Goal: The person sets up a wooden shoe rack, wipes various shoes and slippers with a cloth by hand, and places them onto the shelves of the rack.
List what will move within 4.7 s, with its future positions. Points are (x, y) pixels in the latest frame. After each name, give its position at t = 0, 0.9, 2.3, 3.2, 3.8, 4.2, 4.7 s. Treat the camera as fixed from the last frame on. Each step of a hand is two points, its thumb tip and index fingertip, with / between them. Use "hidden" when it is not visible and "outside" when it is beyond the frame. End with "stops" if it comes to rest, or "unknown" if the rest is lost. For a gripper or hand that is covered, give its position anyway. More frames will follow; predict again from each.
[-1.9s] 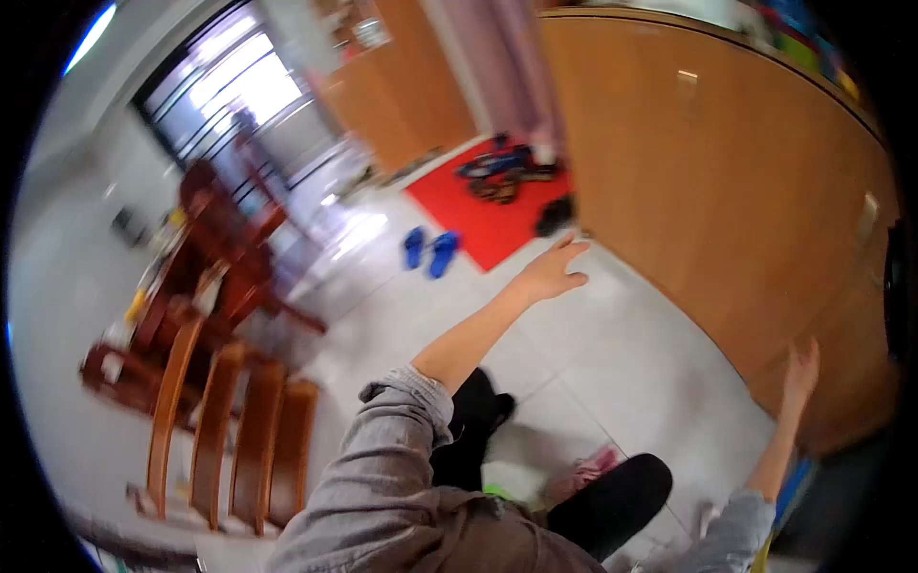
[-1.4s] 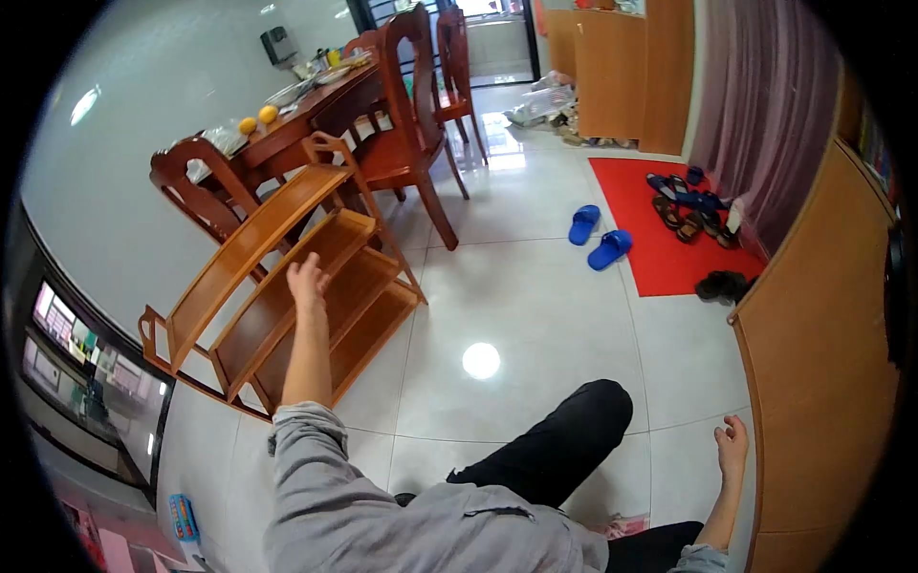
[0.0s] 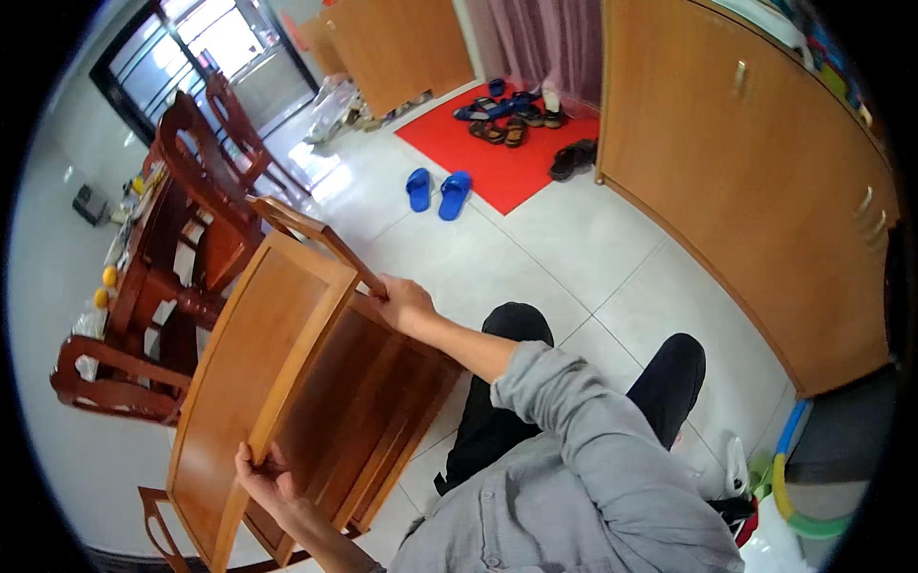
wooden shoe rack: (308, 394) (609, 220) (761, 244) (752, 251) stops
red slip-on shoe: outside outside outside outside outside (765, 452) (724, 434)
left hand: (237, 442)/(243, 437) (678, 215)/(677, 212) (816, 239)/(813, 236) (815, 337)/(809, 346) (776, 484)/(779, 477) (757, 450)/(774, 437) (723, 443)/(738, 432)
right hand: (374, 310)/(375, 287) (780, 287)/(790, 276) (844, 357)/(848, 352) (604, 562)/(601, 566) outside (775, 479)/(775, 475) (738, 539)/(744, 541)

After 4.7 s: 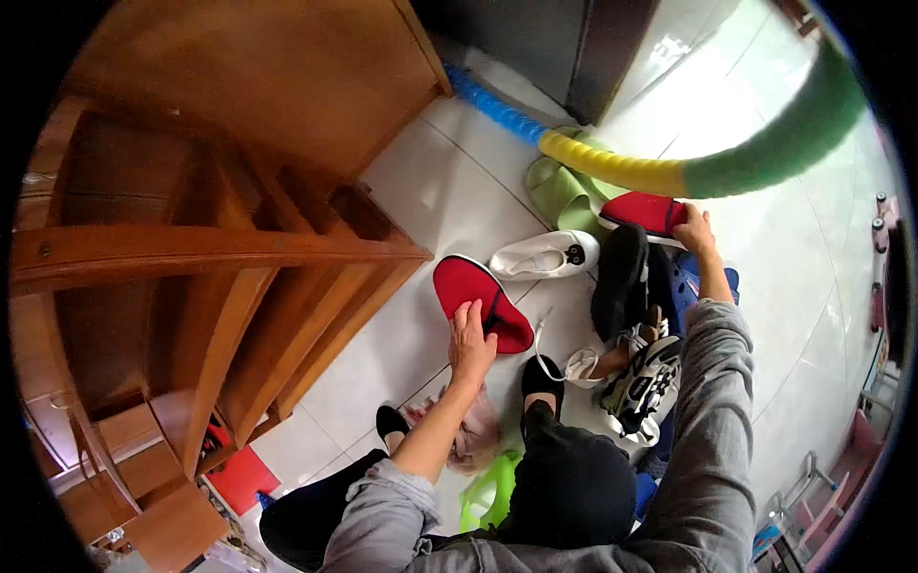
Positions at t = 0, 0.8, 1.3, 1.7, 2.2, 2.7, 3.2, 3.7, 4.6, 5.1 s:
red slip-on shoe: (480, 302) (446, 370) (442, 379) (442, 379) (457, 354) (414, 409) (358, 420) (346, 462) outside (317, 561)
red slip-on shoe: (648, 218) (492, 389) (397, 415) (414, 415) (419, 400) (389, 406) (388, 422) (387, 438) outside outside
pink cloth: (466, 430) (466, 430) (466, 430) (466, 430) (466, 430) (466, 430) (455, 440) (467, 404) (396, 462) (350, 502)
left hand: (489, 331)/(474, 299) (480, 444)/(461, 407) (414, 442)/(389, 418) (420, 440)/(413, 436) (450, 432)/(434, 429) (412, 428)/(405, 415) (344, 439)/(349, 422) (354, 481)/(357, 462) outside outside/(328, 553)
right hand: (680, 225)/(686, 203) (514, 425)/(511, 386) (398, 454)/(406, 438) (436, 443)/(431, 439) (476, 372)/(490, 357) (431, 425)/(440, 416) (441, 453)/(433, 440) (450, 440)/(443, 427) (391, 552)/(380, 529) outside/(368, 556)

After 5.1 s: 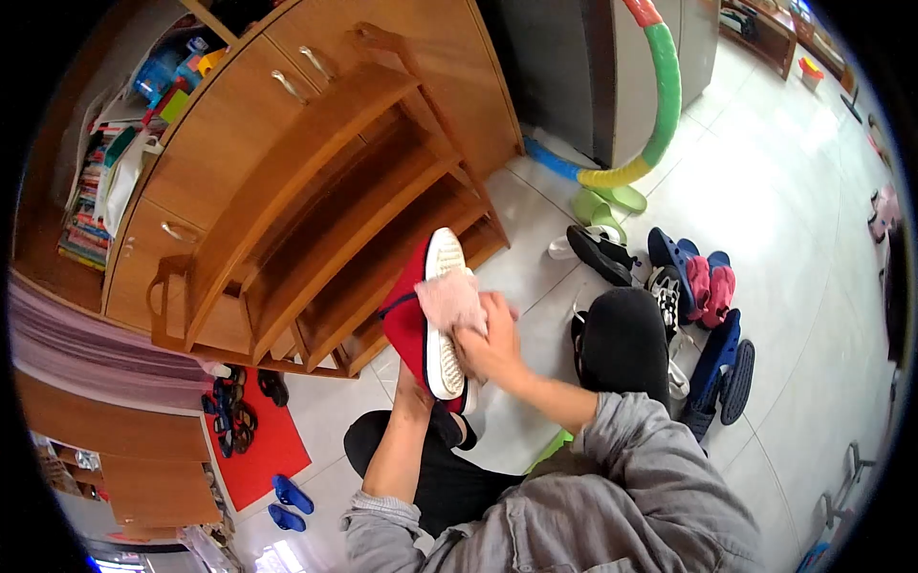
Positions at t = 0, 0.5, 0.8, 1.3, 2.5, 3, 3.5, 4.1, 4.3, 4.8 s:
red slip-on shoe: (422, 315) (412, 325) (453, 341) (454, 335) (409, 314) (381, 307) (386, 306) (384, 303) (383, 301) (447, 217)
red slip-on shoe: (450, 418) (452, 399) (470, 385) (498, 361) (383, 354) (346, 333) (348, 333) (348, 329) (345, 328) (406, 251)
pink cloth: (455, 302) (429, 341) (508, 270) (514, 272) (423, 212) (424, 230) (437, 245) (451, 262) (510, 353) (535, 362)
left hand: (420, 315)/(442, 293) (418, 327)/(436, 309) (445, 335)/(453, 323) (448, 339)/(468, 323) (393, 327)/(382, 317) (354, 300)/(355, 303) (358, 297)/(356, 297) (359, 295)/(360, 299) (359, 295)/(358, 300) (419, 206)/(410, 206)
right hand: (466, 320)/(473, 298) (449, 353)/(454, 328) (489, 294)/(496, 284) (502, 283)/(498, 278) (425, 223)/(425, 198) (425, 234)/(430, 227) (445, 196)/(443, 180) (461, 284)/(463, 265) (508, 366)/(508, 347) (449, 228)/(460, 208)

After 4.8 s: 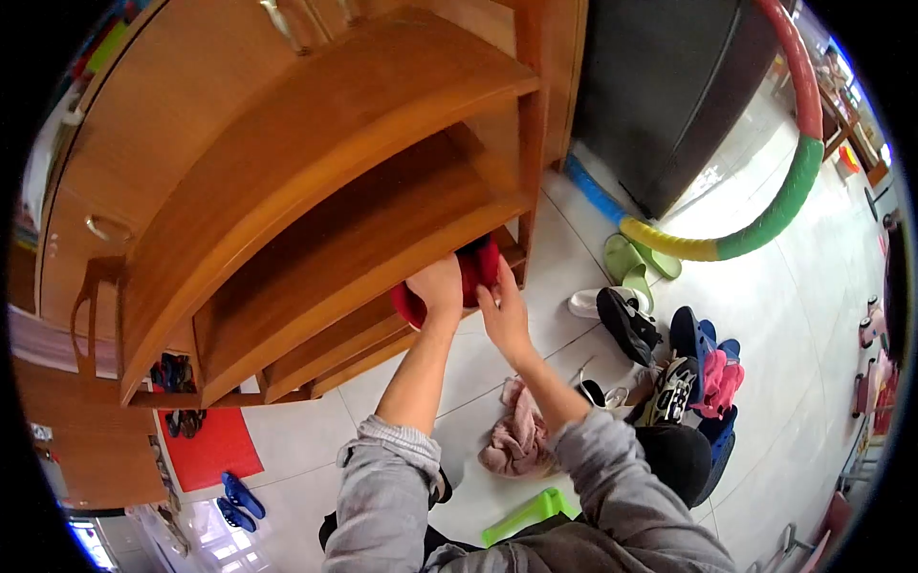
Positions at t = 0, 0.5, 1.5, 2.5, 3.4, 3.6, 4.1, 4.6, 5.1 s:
red slip-on shoe: (413, 302) (424, 283) stops
black and white sneaker: (628, 324) (628, 324) (591, 338) (576, 350) (576, 350) (576, 350) (571, 358) (569, 354) (468, 63)
black and white sneaker: (670, 390) (670, 390) (670, 390) (671, 398) (556, 361) (543, 371) (540, 367) (536, 394) (216, 348)
left hand: (443, 243)/(430, 238) (480, 321)/(462, 295) (529, 436)/(526, 420) (585, 416)/(582, 397) (545, 415)/(533, 398) (547, 416)/(543, 396) (570, 413)/(571, 384) (564, 422)/(581, 396) (451, 551)/(527, 561)
right hand: (481, 289)/(499, 260) (527, 308)/(539, 290) (620, 338)/(622, 325) (649, 450)/(670, 429) (579, 403)/(591, 393) (558, 415)/(569, 393) (586, 401)/(585, 391) (591, 412)/(595, 393) (609, 465)/(662, 440)

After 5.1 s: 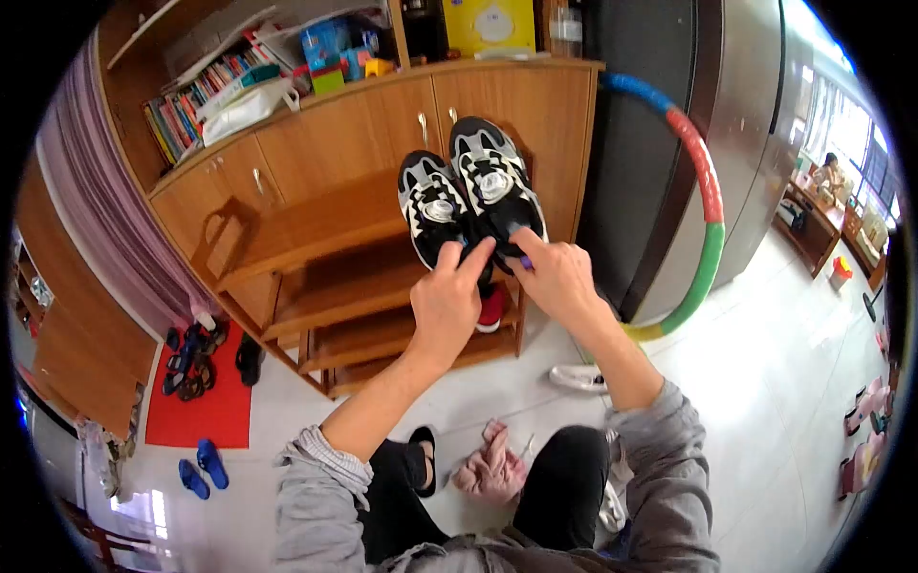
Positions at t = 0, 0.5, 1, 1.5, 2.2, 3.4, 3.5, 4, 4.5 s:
black and white sneaker: (496, 183) (475, 165) stops
black and white sneaker: (436, 209) (424, 165) (433, 179) stops
white flat shoe: (578, 377) (578, 377) (578, 377) (578, 377) (572, 387) (535, 405) (534, 407) (525, 405) hidden
white flat shoe: (599, 513) (599, 513) (599, 513) (595, 512) (589, 524) (559, 416) (557, 419) (551, 407) (484, 320)
left hand: (467, 273)/(488, 244) (450, 170)/(458, 155) (505, 330)/(520, 318) (534, 445)/(544, 436) (559, 393)/(558, 389) (536, 435)/(539, 430) (535, 438)/(538, 434) (534, 439)/(538, 420) (456, 379)/(454, 355)
right hand: (512, 260)/(523, 247) (479, 165)/(478, 153) (591, 340)/(594, 324) (589, 484)/(595, 479) (607, 521)/(613, 513) (560, 433)/(560, 423) (564, 436)/(561, 428) (547, 432)/(547, 432) (485, 397)/(485, 386)

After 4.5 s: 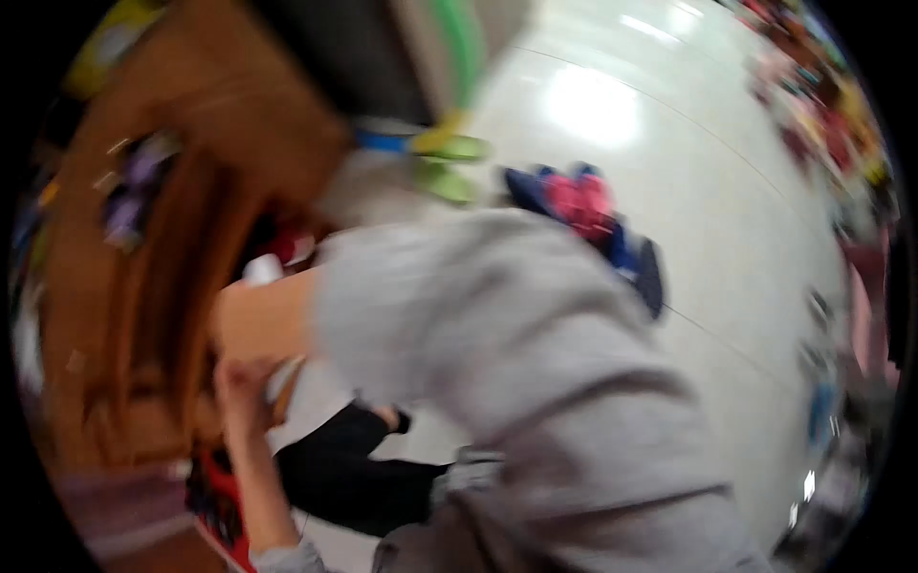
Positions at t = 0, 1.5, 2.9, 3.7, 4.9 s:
white flat shoe: (264, 271) (136, 242) stops
white strappy sandal: (531, 263) (531, 263) (528, 259) (304, 262) (98, 348)
white strappy sandal: hidden hidden (552, 251) (327, 238) (99, 325)
left hand: (282, 352)/(263, 331) (300, 299)/(291, 278) (540, 291)/(535, 293) (375, 302)/(351, 295) (101, 346)/(100, 344)
right hand: (317, 348)/(312, 334) (398, 242)/(381, 227) (559, 287)/(560, 278) (372, 271)/(357, 252) (107, 333)/(95, 319)

